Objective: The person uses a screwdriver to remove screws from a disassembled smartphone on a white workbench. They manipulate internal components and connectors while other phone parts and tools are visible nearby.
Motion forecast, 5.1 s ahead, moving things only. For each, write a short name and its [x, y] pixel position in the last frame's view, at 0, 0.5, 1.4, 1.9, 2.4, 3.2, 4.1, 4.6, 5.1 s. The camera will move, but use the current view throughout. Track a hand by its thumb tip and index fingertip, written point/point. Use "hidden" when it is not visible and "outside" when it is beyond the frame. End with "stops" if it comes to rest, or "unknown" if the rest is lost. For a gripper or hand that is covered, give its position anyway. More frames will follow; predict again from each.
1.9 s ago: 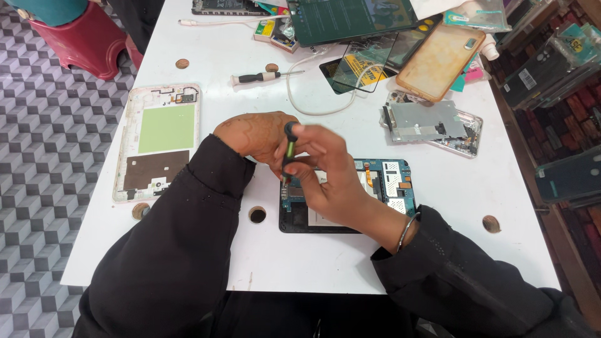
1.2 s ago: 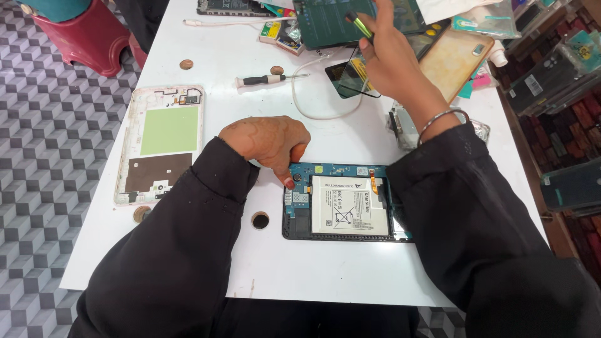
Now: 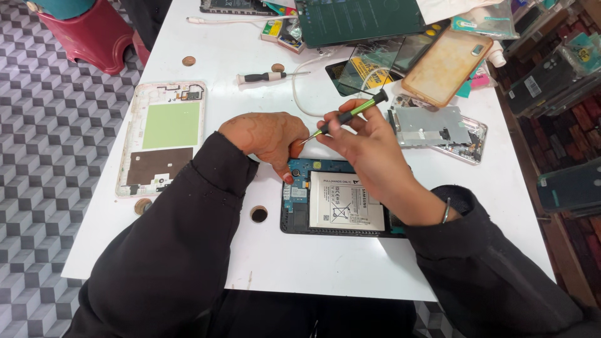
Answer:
green and black screwdriver: [349, 115] [314, 136] [319, 141] [313, 145] [304, 152] [312, 140] [310, 141] [310, 144] [305, 151]
right hand: [338, 121]/[342, 109] [307, 150]/[339, 103] [303, 171]/[343, 106] [301, 175]/[333, 115] [301, 176]/[323, 123] [303, 171]/[335, 100] [299, 173]/[331, 100] [302, 174]/[332, 108] [296, 178]/[322, 123]

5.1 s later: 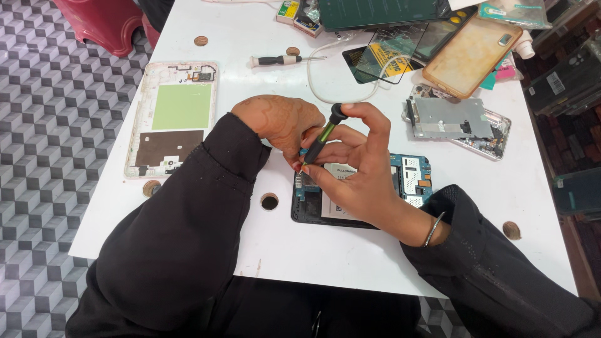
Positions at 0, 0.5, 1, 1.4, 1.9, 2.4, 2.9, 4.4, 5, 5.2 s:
green and black screwdriver: [322, 139] [318, 140] [309, 145] [309, 146] [314, 140] [310, 138] [312, 142] [315, 150] stops
left hand: [293, 173]/[297, 145] [293, 169]/[301, 146] [293, 167]/[300, 147] [294, 164]/[299, 152] [282, 162]/[296, 142] [301, 147]/[329, 115] [283, 172]/[292, 161] [288, 181]/[296, 172] stops
right hand: [311, 167]/[342, 110] [309, 156]/[338, 114] [305, 163]/[320, 123] [312, 161]/[318, 121] [317, 152]/[334, 111] [313, 151]/[332, 108] [317, 155]/[332, 116] [318, 159]/[329, 122] stops

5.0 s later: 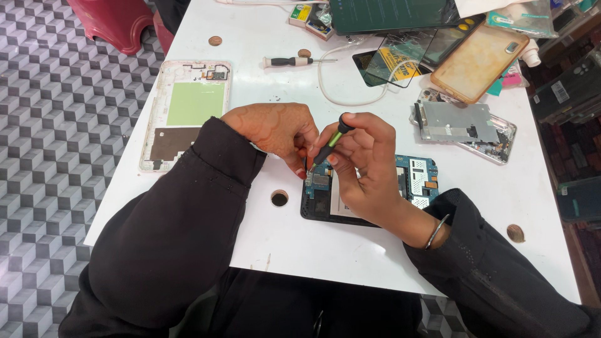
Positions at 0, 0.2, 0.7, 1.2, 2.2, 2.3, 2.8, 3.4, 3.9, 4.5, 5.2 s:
green and black screwdriver: [330, 145] [330, 145] [334, 144] [333, 146] [347, 139] [347, 139] [340, 137] [333, 138] [329, 150] stops
left hand: [299, 176]/[309, 169] [298, 177]/[308, 169] [298, 176]/[310, 170] [296, 176]/[309, 171] [298, 166]/[309, 166] [295, 161]/[306, 163] [270, 103]/[272, 99] [270, 92]/[273, 93] [302, 180]/[276, 156] [305, 182]/[270, 165] [305, 181]/[270, 165]
right hand: [331, 155]/[347, 119] [330, 155]/[346, 119] [334, 153]/[353, 119] [332, 156]/[352, 123] [344, 148]/[375, 117] [346, 148]/[374, 116] [341, 145]/[365, 110] [334, 148]/[353, 111] [328, 162]/[346, 123] [329, 162]/[346, 122] [324, 166]/[339, 126]

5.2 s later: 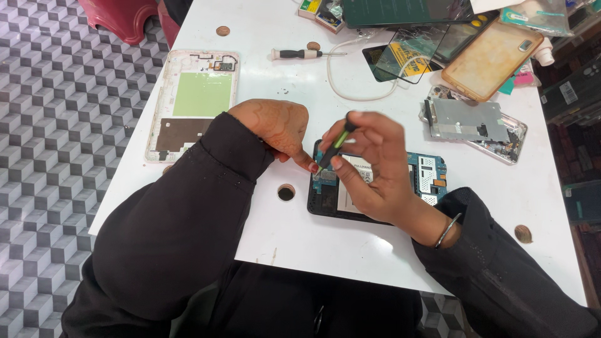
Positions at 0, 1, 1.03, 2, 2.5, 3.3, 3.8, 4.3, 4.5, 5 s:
green and black screwdriver: [336, 146] [336, 146] [336, 146] [327, 154] [346, 146] [336, 154] [334, 154] [328, 159] [323, 165] [321, 168]
left hand: [313, 177]/[278, 160] [309, 179]/[295, 163] [307, 180]/[297, 162] [308, 182]/[312, 171] [309, 183]/[315, 177] [306, 177]/[311, 171] [306, 181]/[315, 171] [306, 179]/[314, 174] [308, 173]/[310, 170] [305, 174]/[307, 173]
right hand: [334, 161]/[352, 121] [337, 161]/[355, 120] [338, 160]/[354, 119] [324, 172]/[339, 132] [348, 154]/[376, 111] [337, 166]/[348, 132] [334, 167]/[345, 132] [327, 170]/[338, 145] [325, 175]/[327, 149] [323, 173]/[325, 154]

